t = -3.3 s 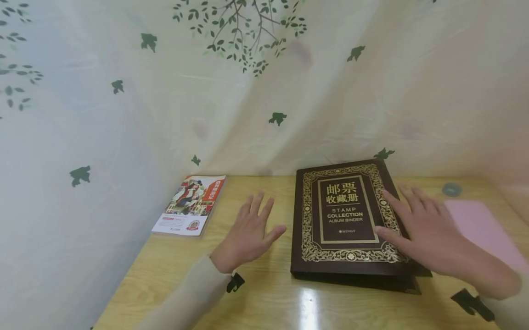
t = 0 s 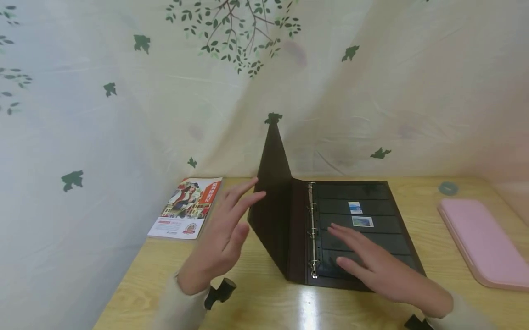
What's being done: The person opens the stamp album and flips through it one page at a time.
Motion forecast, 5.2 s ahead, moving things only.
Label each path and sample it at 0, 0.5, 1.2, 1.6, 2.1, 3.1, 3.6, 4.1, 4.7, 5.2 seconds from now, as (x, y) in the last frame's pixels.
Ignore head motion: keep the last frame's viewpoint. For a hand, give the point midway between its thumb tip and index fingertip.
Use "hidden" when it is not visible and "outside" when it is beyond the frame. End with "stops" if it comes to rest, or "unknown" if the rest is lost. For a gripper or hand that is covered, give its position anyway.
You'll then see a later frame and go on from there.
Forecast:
brown stamp album binder: (331, 225) (315, 225) (319, 230) stops
left hand: (260, 207) (216, 214) (222, 244) (231, 255) (236, 261) stops
right hand: (334, 243) (383, 269) (398, 268) (397, 268) (398, 268) (416, 255) (415, 254) (413, 248) (405, 238) (399, 235)

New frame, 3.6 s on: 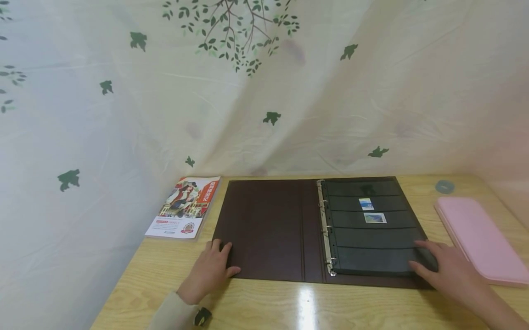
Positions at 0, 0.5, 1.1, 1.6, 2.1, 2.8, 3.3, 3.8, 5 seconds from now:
left hand: (236, 257) (236, 257) (236, 257) (236, 257) (236, 257) (236, 256) (236, 257) (236, 254) (284, 243)
right hand: (412, 253) (410, 247) (402, 236) (396, 233) (377, 224) (343, 214) (331, 211) (324, 231) (321, 245)

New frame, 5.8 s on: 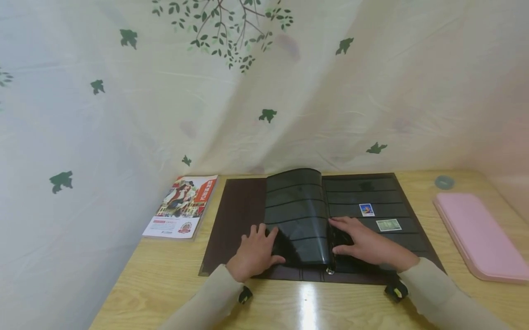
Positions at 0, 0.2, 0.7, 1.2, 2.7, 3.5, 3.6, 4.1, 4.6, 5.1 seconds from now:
left hand: (283, 243) (282, 244) (278, 244) (275, 246) (272, 245) (267, 244) stops
right hand: (331, 233) (330, 233) (325, 232) (323, 231) (315, 225) (323, 227) (324, 227) (358, 231) (407, 244) (408, 245)

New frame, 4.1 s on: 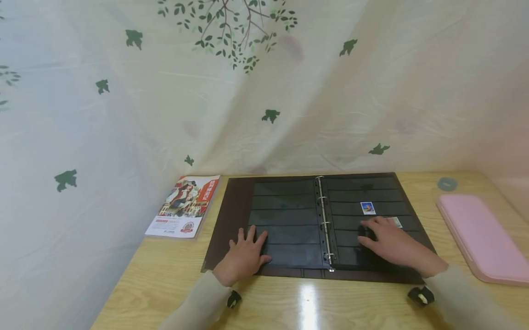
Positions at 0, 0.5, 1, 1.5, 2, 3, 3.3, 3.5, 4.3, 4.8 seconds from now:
right hand: (360, 232) (409, 245) (411, 246) (410, 243) (407, 239) (386, 220) (382, 215) (378, 210) (355, 190) (337, 195)

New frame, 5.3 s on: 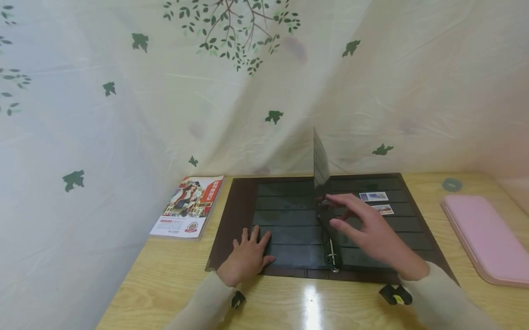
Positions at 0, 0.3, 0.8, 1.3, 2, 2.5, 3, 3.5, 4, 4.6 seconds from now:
left hand: (274, 245) (272, 245) (255, 223) (274, 231) (282, 239) (280, 240) (280, 239) (272, 242) (266, 243) (266, 243)
right hand: (330, 209) (326, 217) (318, 237) (313, 247) (332, 223) (334, 228) (330, 225) (322, 224) (324, 223) (366, 231)

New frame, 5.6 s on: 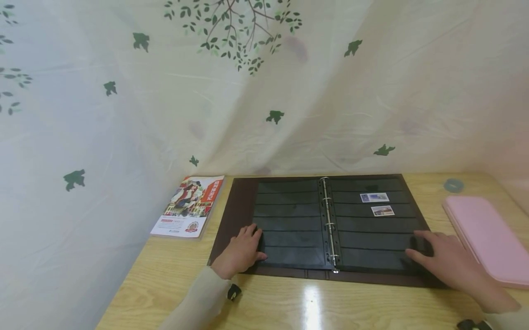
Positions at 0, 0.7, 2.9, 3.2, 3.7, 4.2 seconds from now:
right hand: (410, 242) (410, 240) (376, 190) (370, 184) (354, 186) (342, 193)

